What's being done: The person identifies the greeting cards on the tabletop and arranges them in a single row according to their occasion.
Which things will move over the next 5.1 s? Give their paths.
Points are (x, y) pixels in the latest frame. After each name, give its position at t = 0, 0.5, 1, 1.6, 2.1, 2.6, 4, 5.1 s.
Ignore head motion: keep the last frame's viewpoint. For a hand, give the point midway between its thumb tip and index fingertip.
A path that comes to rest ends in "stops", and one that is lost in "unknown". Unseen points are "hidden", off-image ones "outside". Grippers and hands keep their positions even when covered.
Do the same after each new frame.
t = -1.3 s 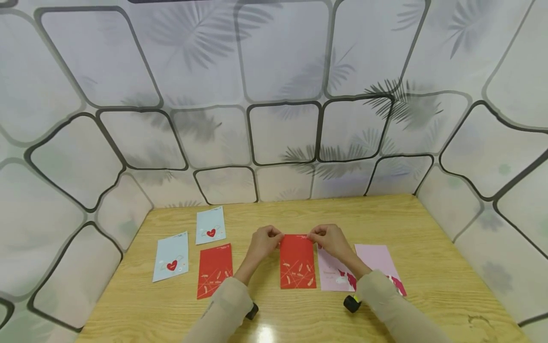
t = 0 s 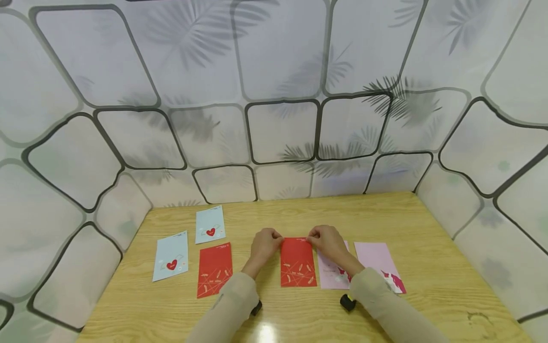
left hand: (282, 239) (283, 239) (282, 240) (271, 234) (250, 230) (233, 234) (196, 242) (202, 248)
right hand: (307, 239) (308, 240) (307, 241) (299, 237) (286, 233) (273, 236) (239, 242) (226, 246)

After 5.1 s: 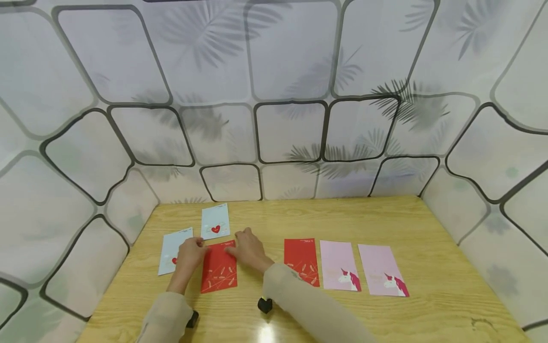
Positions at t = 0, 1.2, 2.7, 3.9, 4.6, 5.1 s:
red card with gold leaves: (219, 266) (219, 265) (243, 249) (264, 253) (265, 256) (264, 258)
left hand: (207, 245) (210, 246) (233, 218) (254, 225) (255, 229) (254, 232)
right hand: (231, 243) (230, 245) (260, 221) (279, 227) (278, 232) (276, 235)

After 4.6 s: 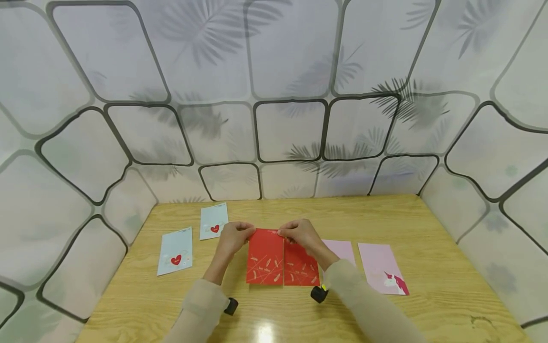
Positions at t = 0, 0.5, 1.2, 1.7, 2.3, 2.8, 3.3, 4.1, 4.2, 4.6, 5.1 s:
left hand: (254, 229) (254, 232) (254, 235) (253, 237) (253, 239) (252, 240) (252, 240) (218, 232) (213, 231) (180, 229) (156, 233)
right hand: (278, 231) (276, 234) (276, 236) (275, 237) (275, 239) (275, 239) (276, 238) (248, 227) (245, 227) (225, 232) (202, 237)

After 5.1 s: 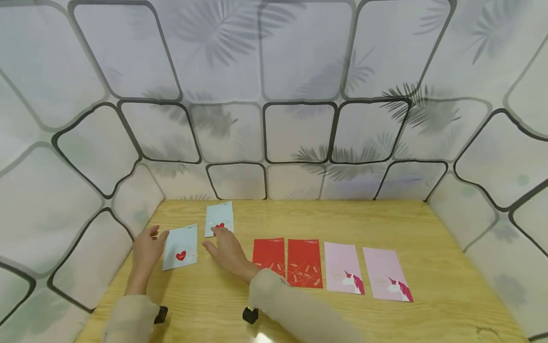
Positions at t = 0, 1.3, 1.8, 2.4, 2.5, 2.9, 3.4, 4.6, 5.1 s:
light blue card with red heart: (181, 247) (179, 247) (179, 246) (180, 242) (179, 242) (185, 241) (196, 242) (222, 242) (224, 244)
right hand: (208, 235) (191, 259) (191, 257) (191, 248) (191, 244) (204, 225) (212, 218) (238, 215) (241, 219)

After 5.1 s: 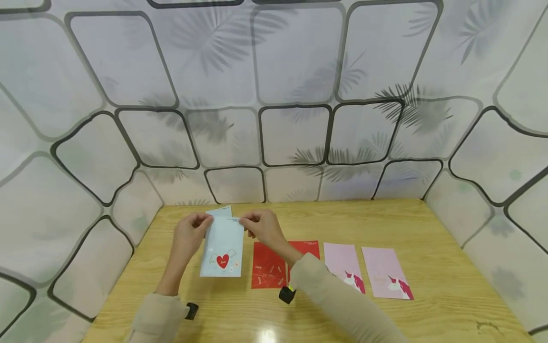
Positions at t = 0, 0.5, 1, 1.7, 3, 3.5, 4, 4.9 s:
light blue card with red heart: (223, 247) (227, 252) (228, 258) (230, 260) stops
left hand: (211, 218) (216, 225) (218, 231) (219, 234) (219, 245) (219, 245) (219, 245) (200, 227)
right hand: (239, 222) (243, 228) (243, 234) (243, 237) (246, 242) (246, 242) (247, 241) (241, 221)

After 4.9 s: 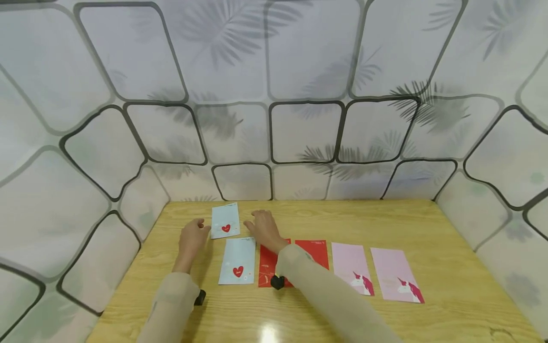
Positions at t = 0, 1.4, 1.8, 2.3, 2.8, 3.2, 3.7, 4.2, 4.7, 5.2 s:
light blue card with red heart: (225, 220) (224, 221) (225, 214) (227, 206) (232, 212) (234, 218) (233, 226) (221, 234) (207, 240) (197, 249)
left hand: (207, 224) (209, 219) (214, 210) (212, 200) (218, 205) (219, 211) (218, 217) (209, 215) (196, 211) (190, 219)
right hand: (248, 219) (233, 227) (232, 222) (239, 203) (248, 193) (249, 197) (249, 205) (237, 213) (224, 220) (217, 229)

